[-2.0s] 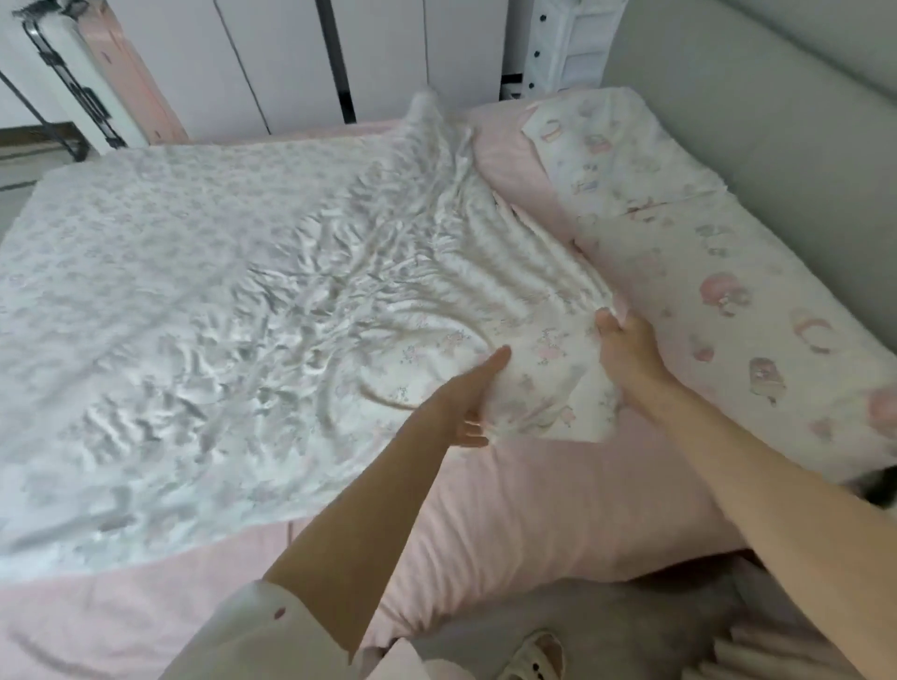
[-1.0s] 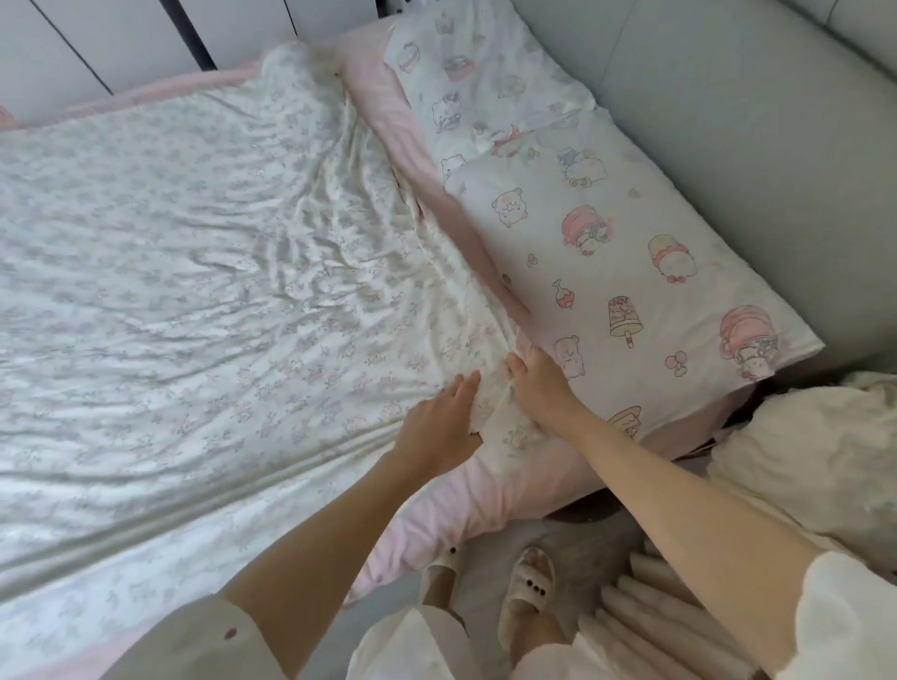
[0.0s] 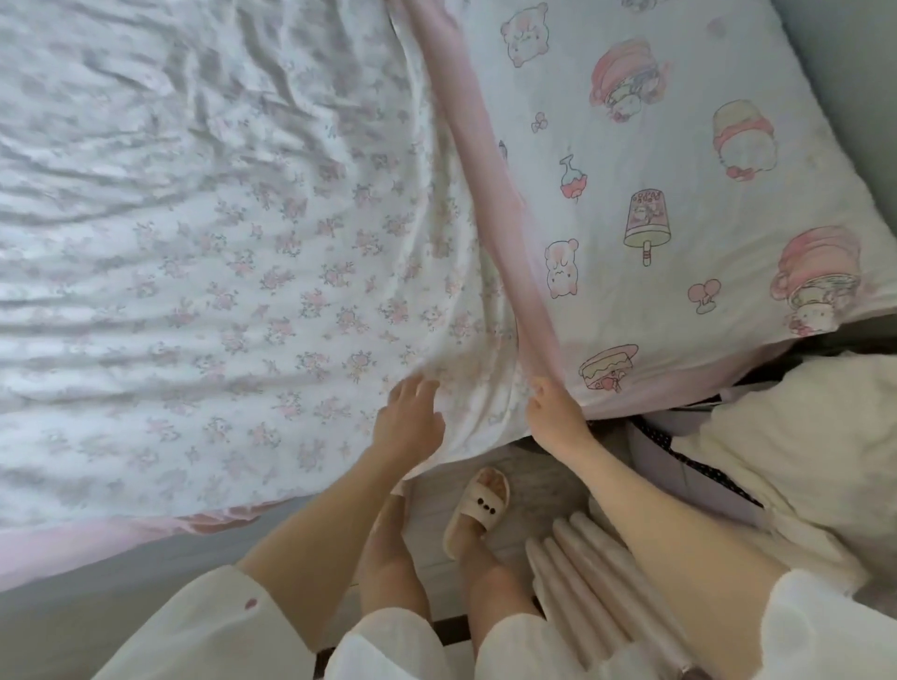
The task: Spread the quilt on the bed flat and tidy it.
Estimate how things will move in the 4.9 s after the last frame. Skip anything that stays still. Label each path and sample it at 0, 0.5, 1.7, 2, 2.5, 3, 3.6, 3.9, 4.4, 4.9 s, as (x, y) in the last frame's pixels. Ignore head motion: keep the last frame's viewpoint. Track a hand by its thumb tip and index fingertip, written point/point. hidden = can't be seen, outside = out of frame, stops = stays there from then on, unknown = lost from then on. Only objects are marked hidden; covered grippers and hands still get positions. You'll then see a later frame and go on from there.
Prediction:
white floral quilt: (231, 252) (305, 243) (337, 203) (340, 205) (325, 233) (293, 241) (321, 233) (323, 248) (252, 262) (163, 287)
left hand: (434, 410)/(435, 376) (487, 369)/(507, 346) (520, 365)/(522, 360) (533, 385)/(535, 381) (471, 355)/(479, 319) (430, 360)/(434, 320) (501, 358)/(516, 330) (499, 359)/(514, 325) (389, 380)/(390, 335) (288, 428)/(287, 388)
right hand: (535, 398)/(530, 383) (563, 393)/(550, 404) (525, 416)/(513, 421) (557, 449)/(544, 457) (550, 418)/(548, 400) (472, 395)/(467, 386) (481, 412)/(469, 412) (491, 427)/(489, 436) (468, 388)/(463, 353) (375, 411)/(393, 393)

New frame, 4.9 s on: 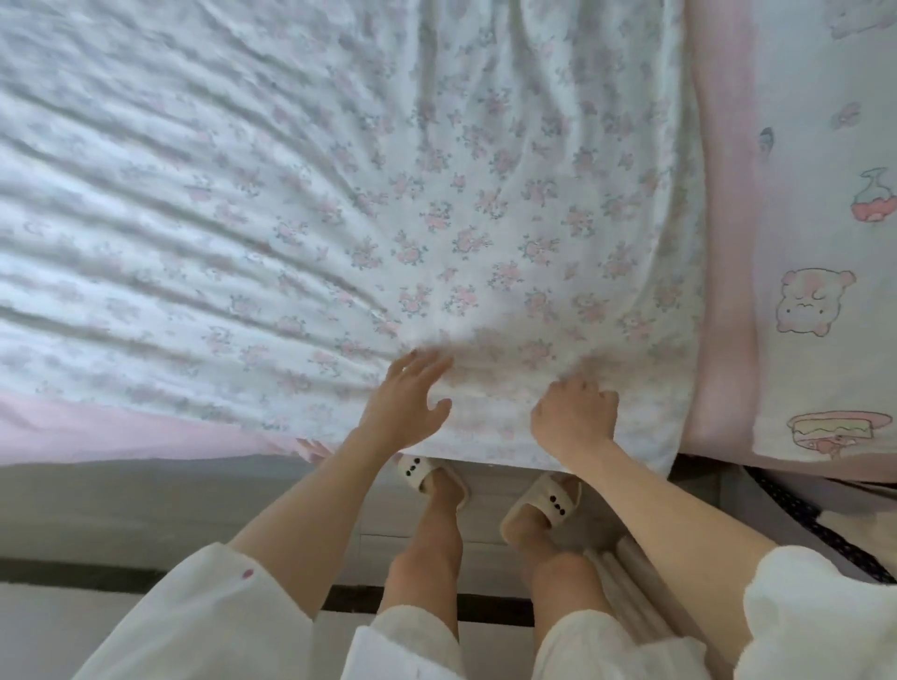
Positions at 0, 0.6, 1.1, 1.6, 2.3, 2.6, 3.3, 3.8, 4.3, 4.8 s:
white floral quilt: (357, 210) (272, 192) (171, 172) (163, 179) (42, 237) outside outside outside outside outside
left hand: (447, 394)/(449, 350) (151, 364)/(166, 389) (91, 339)/(117, 358) (105, 388)/(121, 400) (3, 387)/outside outside outside outside outside outside
right hand: (543, 401)/(557, 384) (296, 374)/(292, 354) (209, 326)/(189, 305) (231, 349)/(195, 331) (79, 388)/(75, 371) (53, 406)/(55, 415) outside outside outside outside

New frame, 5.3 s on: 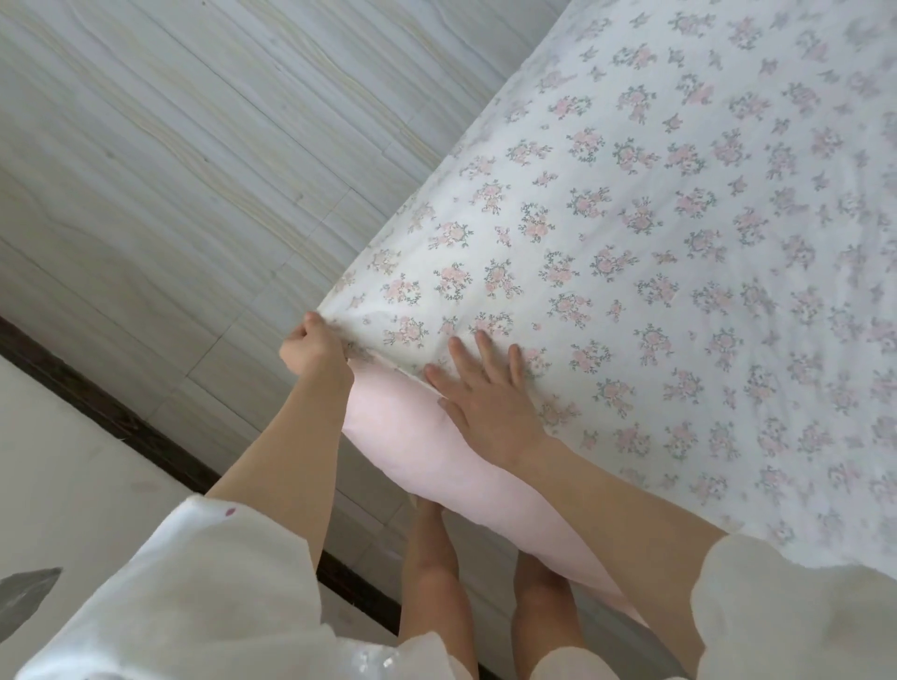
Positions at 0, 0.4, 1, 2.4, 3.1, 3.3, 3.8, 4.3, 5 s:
white floral quilt: (659, 266) (699, 265) (744, 320) outside outside outside outside outside outside
left hand: (311, 316)/(325, 329) (342, 290)/(324, 282) (447, 358)/(447, 308) (869, 639)/(886, 591) outside outside outside outside outside
right hand: (443, 394)/(429, 362) (538, 361)/(544, 310) (605, 430)/(611, 382) (882, 679)/outside outside outside outside outside outside

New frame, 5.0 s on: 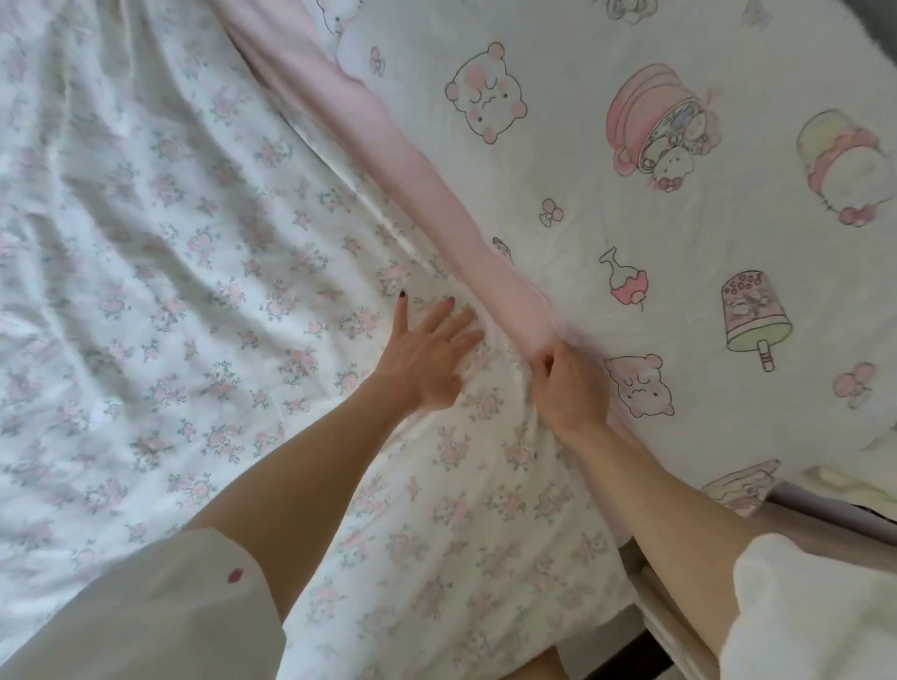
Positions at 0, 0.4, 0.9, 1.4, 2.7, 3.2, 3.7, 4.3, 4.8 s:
white floral quilt: (238, 344) (247, 320) (185, 333) (212, 315) (156, 291) (119, 235) (23, 172) (70, 177) (73, 113)
left hand: (462, 370)/(484, 321) (464, 368)/(476, 337) (410, 377)/(442, 363) (466, 351)/(478, 327) (281, 234)/(243, 193) (196, 158)/(164, 122) (105, 75)/(74, 46) (170, 107)/(128, 61) (188, 100)/(126, 69)
right hand: (540, 354)/(547, 361) (533, 393)/(519, 394) (509, 395)/(515, 409) (513, 381)/(505, 401) (349, 196)/(351, 175) (266, 103)/(270, 113) (117, 21)/outside (260, 46)/(254, 40) outside

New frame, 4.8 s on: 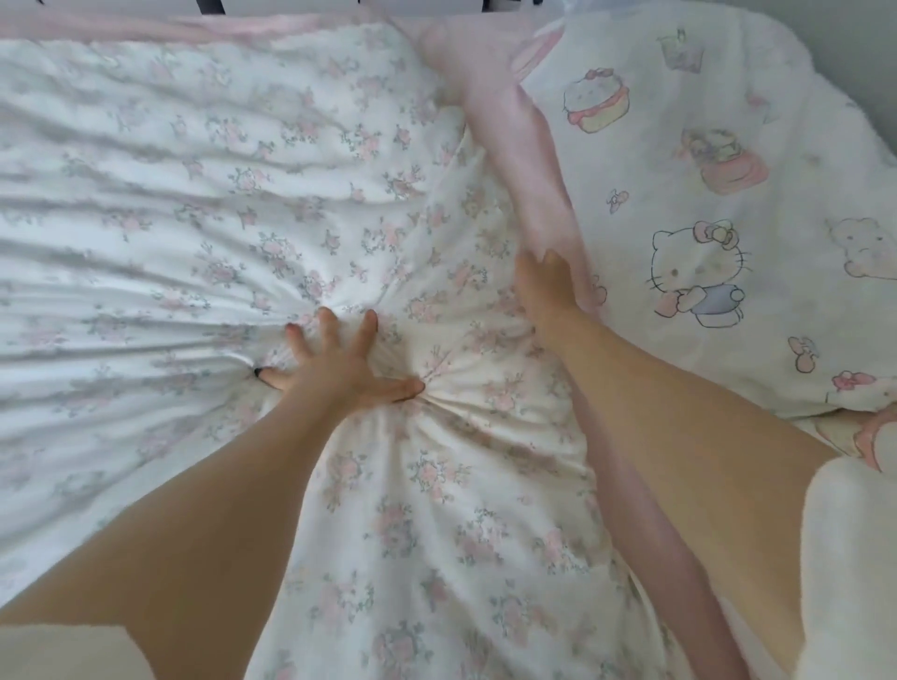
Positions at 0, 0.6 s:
white floral quilt: (294, 344) (239, 319)
right hand: (526, 253)/(517, 259) (468, 161)/(438, 122)

